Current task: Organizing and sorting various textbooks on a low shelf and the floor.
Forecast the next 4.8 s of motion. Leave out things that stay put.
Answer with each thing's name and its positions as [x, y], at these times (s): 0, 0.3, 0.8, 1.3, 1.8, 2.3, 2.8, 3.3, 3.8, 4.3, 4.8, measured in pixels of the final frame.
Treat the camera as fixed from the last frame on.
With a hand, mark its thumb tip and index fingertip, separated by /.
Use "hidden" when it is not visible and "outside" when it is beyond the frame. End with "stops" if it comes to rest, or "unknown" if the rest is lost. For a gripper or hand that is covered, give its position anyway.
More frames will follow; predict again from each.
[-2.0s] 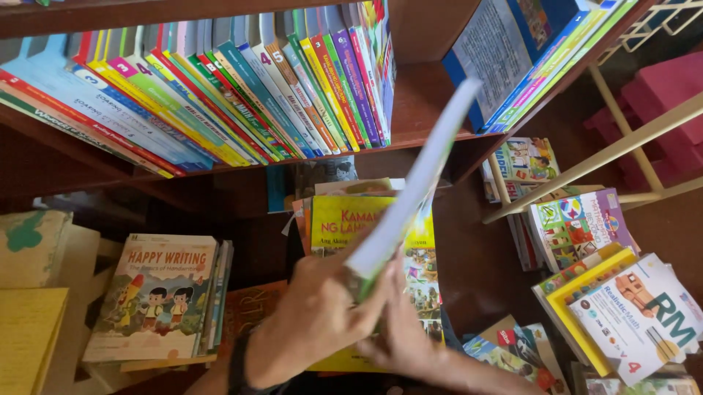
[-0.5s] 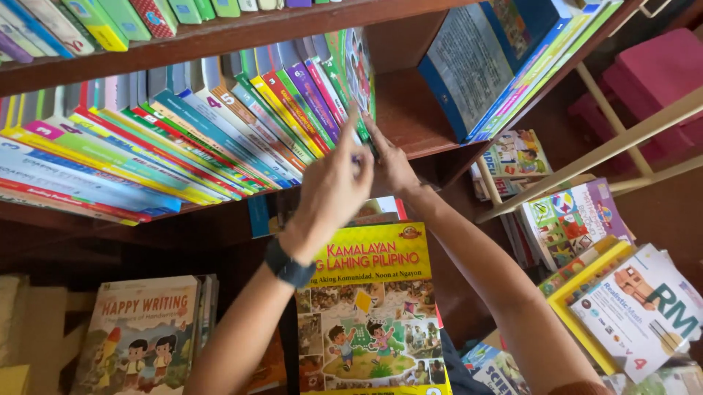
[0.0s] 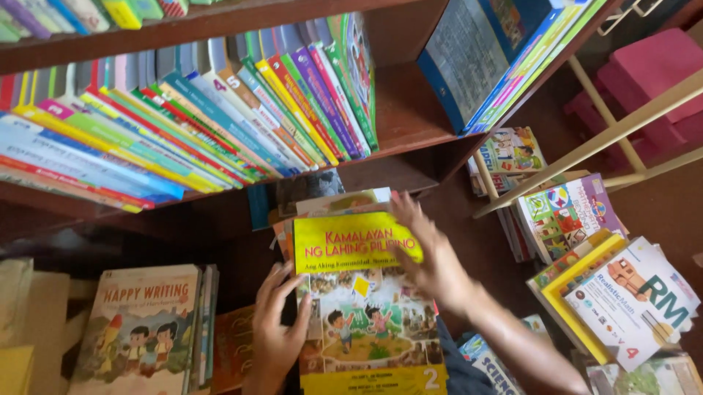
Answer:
left hand: [312, 299]/[303, 280] [323, 345]/[301, 314] [336, 361]/[307, 330] [334, 357]/[304, 326] [334, 357]/[304, 327] [335, 357]/[304, 327] [335, 358]/[304, 327] [333, 357]/[299, 327] stops
right hand: [389, 250]/[386, 203] [399, 344]/[393, 305] [383, 355]/[380, 318] stops

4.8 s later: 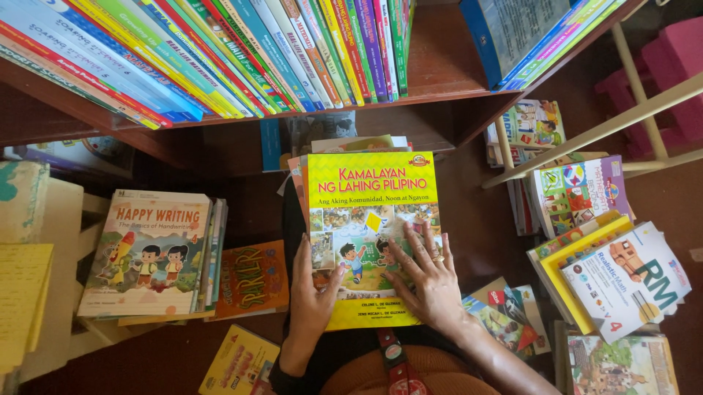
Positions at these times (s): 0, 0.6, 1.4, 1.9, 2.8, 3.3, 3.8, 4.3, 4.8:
yellow Kamalayan ng Lahing Pilipino textbook: [375, 239] [375, 242] [374, 236] [442, 141] outside [416, 18] [406, 63] stops
left hand: [342, 271]/[307, 239] [353, 288]/[317, 241] [335, 198]/[337, 197] [429, 117]/[430, 112] [434, 21]/outside [335, 221]/[337, 206] [348, 287]/[338, 266] stops
right hand: [389, 276]/[390, 241] [392, 275]/[393, 238] [391, 270]/[392, 230] [381, 249]/[426, 173] [407, 59]/outside [418, 119]/[426, 70] [387, 297]/[389, 259] [385, 293]/[382, 262] [383, 297]/[382, 263]

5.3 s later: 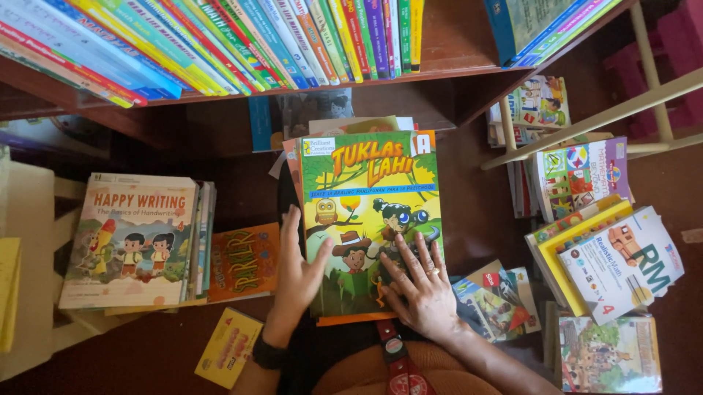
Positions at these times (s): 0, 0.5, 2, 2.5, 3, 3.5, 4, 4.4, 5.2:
green Tuklas Lahi textbook: [371, 224] [371, 222] outside outside [426, 33] stops
left hand: [331, 243]/[299, 211] [340, 234]/[300, 198] outside outside [385, 137]/[402, 106] [332, 263]/[304, 233] stops
right hand: [382, 289]/[383, 254] [384, 286]/[384, 249] [437, 76]/[469, 11] [433, 41]/outside [435, 112]/[450, 54] [375, 279]/[381, 234] stops

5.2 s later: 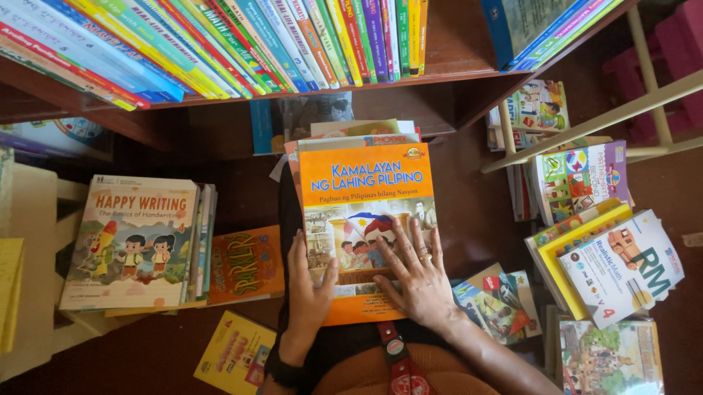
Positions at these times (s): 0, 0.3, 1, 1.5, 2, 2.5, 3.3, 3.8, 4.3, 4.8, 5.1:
orange Kamalayan ng Lahing Pilipino textbook: [369, 234] [369, 234] [370, 235] [368, 233] [463, 132] outside outside [425, 53] stops
left hand: [334, 263]/[304, 233] [328, 256]/[309, 228] [326, 258]/[312, 229] [336, 206]/[342, 202] [455, 122]/[458, 107] outside/[449, 6] [359, 184]/[358, 162] [319, 257]/[296, 233] stops
right hand: [374, 278]/[378, 234] [375, 278]/[379, 233] [378, 276]/[382, 232] [378, 272]/[383, 226] [381, 220]/[447, 154] [438, 66]/outside [434, 77]/[445, 23] [392, 272]/[399, 235] [380, 268]/[384, 238] stops

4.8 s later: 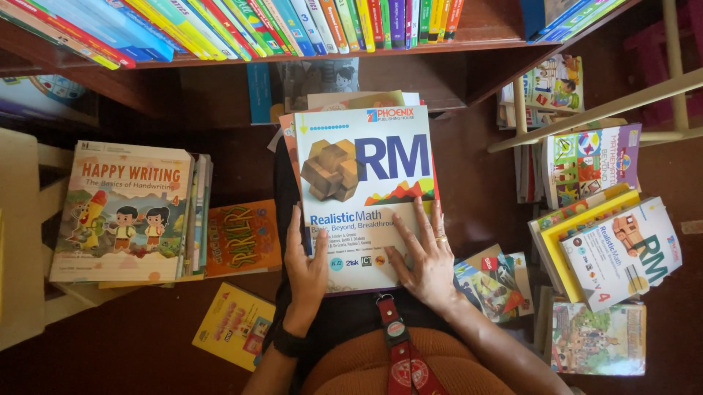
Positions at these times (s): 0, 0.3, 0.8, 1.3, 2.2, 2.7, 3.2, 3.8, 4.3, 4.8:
white Realistic Math 6 textbook: [367, 200] [367, 200] [367, 200] [371, 201] [374, 200] [505, 45] outside outside [468, 16] [468, 16]
left hand: [322, 232]/[299, 208] [324, 230]/[298, 206] [326, 230]/[305, 205] [337, 240]/[312, 205] [368, 168]/[351, 159] [512, 45]/[485, 28] outside [425, 157]/[436, 123] [319, 237]/[303, 215] [333, 243]/[306, 216]
right hand: [386, 246]/[391, 215] [387, 246]/[392, 216] [388, 246]/[393, 216] [391, 246]/[396, 214] [389, 248]/[399, 212] [401, 189]/[469, 120] outside [466, 33]/outside [394, 264]/[409, 217] [375, 261]/[387, 222]

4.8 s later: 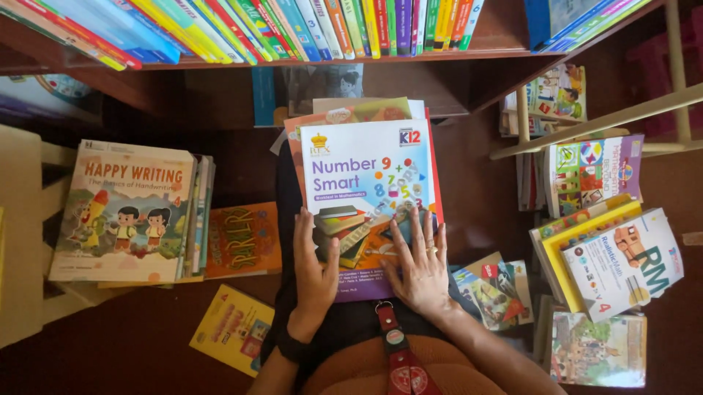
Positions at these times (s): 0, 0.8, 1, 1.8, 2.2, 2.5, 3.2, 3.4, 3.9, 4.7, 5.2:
white and purple Number Smart textbook: [370, 211] [370, 211] [370, 211] [370, 211] [370, 211] [373, 209] [378, 209] [378, 212] [495, 139] outside outside
right hand: [378, 260]/[390, 221] [380, 256]/[392, 220] [381, 256]/[392, 220] [381, 256]/[392, 219] [382, 256]/[393, 220] [383, 256]/[393, 218] [391, 254]/[399, 213] [392, 253]/[401, 212] [393, 228]/[471, 157] outside outside

